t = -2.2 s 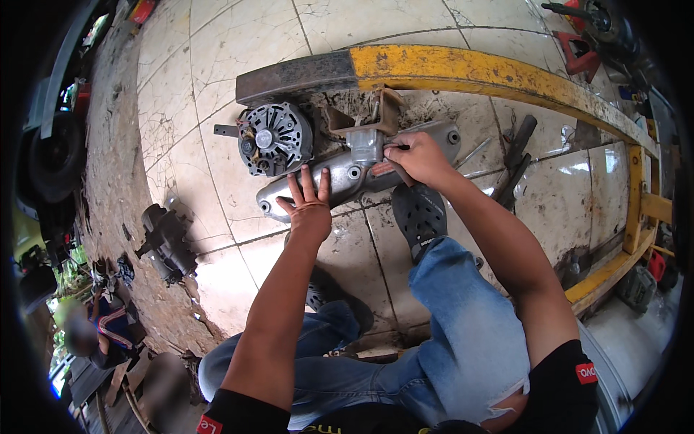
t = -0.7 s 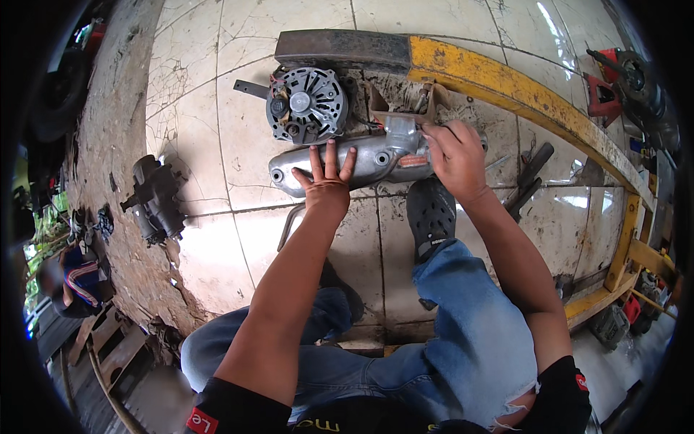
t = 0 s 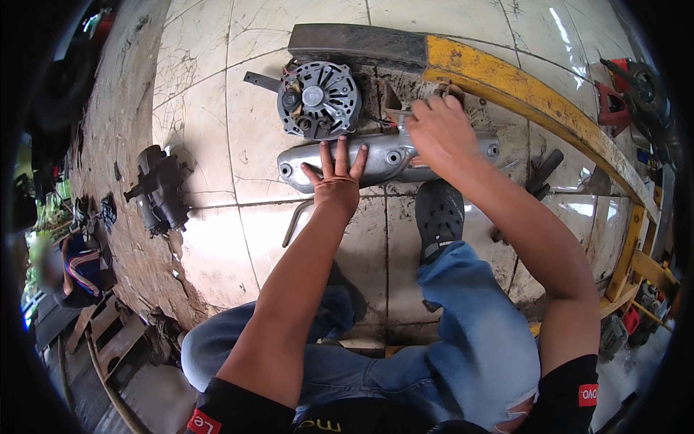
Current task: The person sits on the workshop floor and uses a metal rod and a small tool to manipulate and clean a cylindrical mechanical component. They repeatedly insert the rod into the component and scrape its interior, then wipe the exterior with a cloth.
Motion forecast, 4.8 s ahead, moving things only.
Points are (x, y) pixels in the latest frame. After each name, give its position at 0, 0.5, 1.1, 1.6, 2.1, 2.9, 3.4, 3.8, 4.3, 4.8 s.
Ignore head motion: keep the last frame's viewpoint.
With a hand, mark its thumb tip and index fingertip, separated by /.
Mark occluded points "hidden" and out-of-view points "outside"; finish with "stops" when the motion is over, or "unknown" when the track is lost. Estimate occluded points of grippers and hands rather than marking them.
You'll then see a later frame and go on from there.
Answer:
gear shift lever with metal housing and bracket: (404, 127) (404, 127) (404, 127) (404, 127) (404, 127) (404, 127) (404, 127) (404, 127) (420, 140) (367, 195)
folded piece of sandpaper: hidden hidden hidden hidden hidden hidden (448, 106) (426, 115) (443, 122) (437, 197)
right hand: (425, 130)/(423, 127) (424, 139)/(417, 121) (425, 144)/(415, 118) (431, 139)/(422, 119) (426, 135)/(417, 119) (457, 129)/(447, 121) (457, 105)/(451, 98) (434, 119)/(427, 106) (450, 121)/(443, 112) (420, 172)/(405, 163)

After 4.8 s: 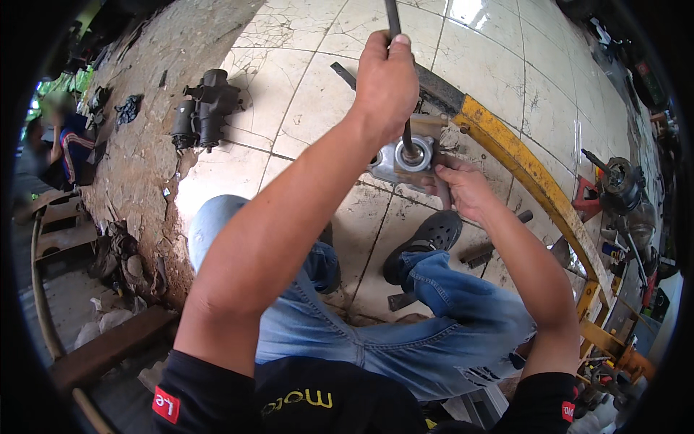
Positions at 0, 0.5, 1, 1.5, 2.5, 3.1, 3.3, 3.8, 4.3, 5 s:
gear shift lever with metal housing and bracket: (411, 154) (316, 130) (337, 179) (378, 181) (357, 148) (317, 154) (330, 176) (345, 181) (349, 178) (354, 176)
folded piece of sandpaper: (442, 187) (415, 187) (438, 196) (488, 225) (484, 173) (389, 140) (361, 142) (389, 178) (380, 144) (404, 144)
left hand: (401, 40)/(408, 47) (355, 44)/(361, 55) (387, 64)/(399, 84) (266, 9)/(316, 32) (300, 13)/(357, 69) (248, 21)/(307, 67) (273, 24)/(317, 79) (337, 27)/(365, 95) (327, 25)/(359, 94) (335, 19)/(368, 84)
right hand: (438, 165)/(429, 159) (415, 171)/(410, 165) (433, 171)/(433, 174) (486, 181)/(483, 182) (488, 182)/(491, 175) (389, 152)/(391, 136) (381, 176)/(365, 143) (395, 199)/(382, 147) (390, 189)/(374, 142) (389, 198)/(394, 136)

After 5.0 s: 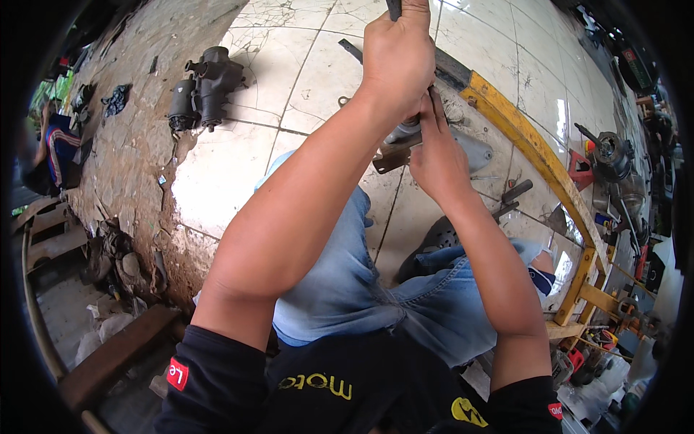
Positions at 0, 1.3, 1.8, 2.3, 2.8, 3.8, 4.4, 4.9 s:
gear shift lever with metal housing and bracket: (407, 128) (383, 133) (404, 129) (414, 133) (414, 141) (408, 126) (449, 132) (501, 146)
folded piece of sandpaper: (436, 106) (421, 122) (421, 127) (426, 127) (413, 141) (424, 119) (444, 100) (522, 102)
left hand: outside/(429, 44) (460, 14)/(437, 67) (436, 5)/(431, 55) (436, 3)/(418, 60) (453, 19)/(427, 73) outside/(417, 32) (430, 29)/(411, 31) (453, 167)/(459, 130)
right hand: (423, 157)/(428, 99) (425, 169)/(399, 120) (421, 153)/(414, 99) (423, 147)/(408, 108) (412, 158)/(397, 115) (419, 119)/(416, 98) (462, 112)/(455, 103) (546, 110)/(522, 101)

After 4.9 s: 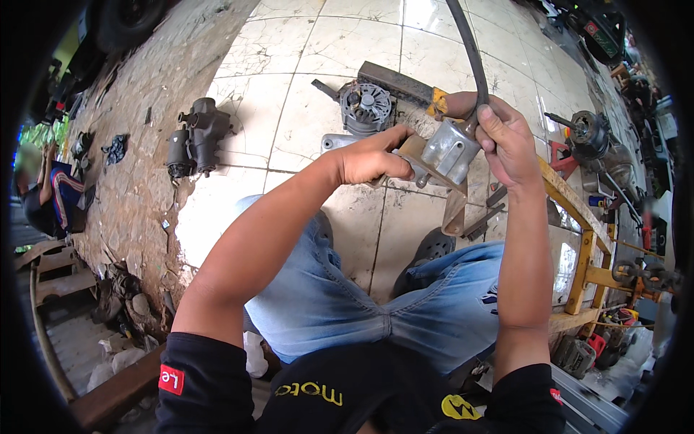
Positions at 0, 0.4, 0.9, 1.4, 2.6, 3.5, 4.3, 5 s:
gear shift lever with metal housing and bracket: (452, 149) (443, 119) (426, 106) (420, 110) (417, 120) (416, 124) (420, 145) (432, 157)
folded piece of sandpaper: (460, 104) (481, 89) (453, 85) (451, 86) (446, 102) (448, 96) (434, 101) (428, 113)
left hand: (413, 177)/(419, 144) (414, 163)/(412, 141) (402, 151)/(385, 118) (405, 146)/(387, 139) (404, 157)/(382, 145) (402, 159)/(379, 157) (413, 173)/(386, 163) (414, 180)/(388, 160)
right hand: (481, 104)/(461, 103) (497, 98)/(484, 89) (438, 116)/(458, 86) (422, 140)/(450, 101) (455, 154)/(440, 122) (453, 157)/(430, 116) (453, 156)/(421, 125) (462, 169)/(418, 136)

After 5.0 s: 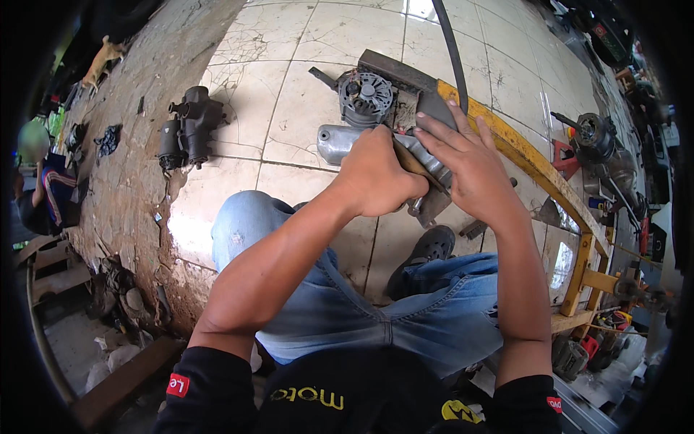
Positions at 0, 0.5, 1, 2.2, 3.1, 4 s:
gear shift lever with metal housing and bracket: (436, 158) (439, 162) (435, 169) (440, 162) (439, 152) (446, 110)
folded piece of sandpaper: (434, 111) (445, 119) (432, 122) (430, 118) (438, 113) (477, 117)
left hand: (416, 183)/(388, 159) (417, 187)/(393, 173) (410, 189)/(389, 179) (423, 187)/(409, 184) (416, 181)/(402, 168) (433, 145)/(409, 129)
right hand: (467, 172)/(422, 135) (477, 175)/(438, 143) (471, 175)/(428, 146) (471, 171)/(429, 143) (469, 162)/(454, 133) (473, 139)/(480, 109)

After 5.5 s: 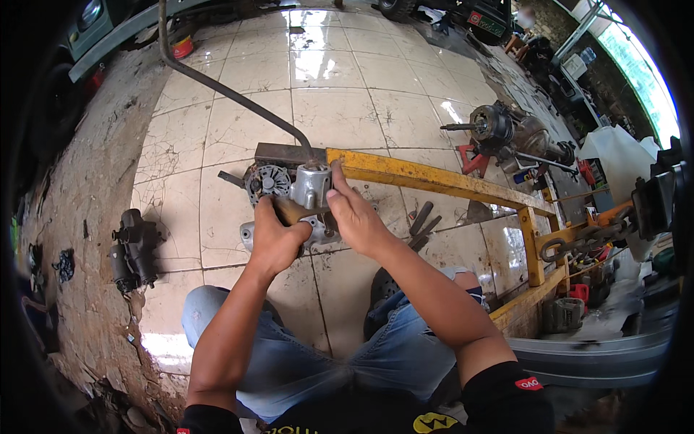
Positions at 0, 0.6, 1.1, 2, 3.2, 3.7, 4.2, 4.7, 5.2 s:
gear shift lever with metal housing and bracket: (311, 183) (322, 192) (329, 196) (329, 199) (332, 204) (339, 205) (335, 206) (343, 209) (335, 209)
folded piece of sandpaper: (336, 170) (349, 198) (361, 212) (361, 204) (362, 216) (369, 211) (370, 217) (365, 205) (366, 213)
left hand: (304, 223)/(283, 206) (305, 229)/(284, 201) (308, 233)/(290, 202) (309, 236)/(293, 203) (317, 240)/(289, 212) (324, 236)/(302, 221) (322, 240)/(298, 216) (321, 246)/(301, 209) (316, 249)/(299, 208)
right hand: (336, 189)/(341, 164) (350, 194)/(342, 185) (365, 204)/(349, 204) (371, 191)/(354, 183) (370, 208)/(353, 209) (375, 198)/(354, 200) (380, 205)/(360, 203) (372, 201)/(352, 199) (372, 209)/(357, 192)

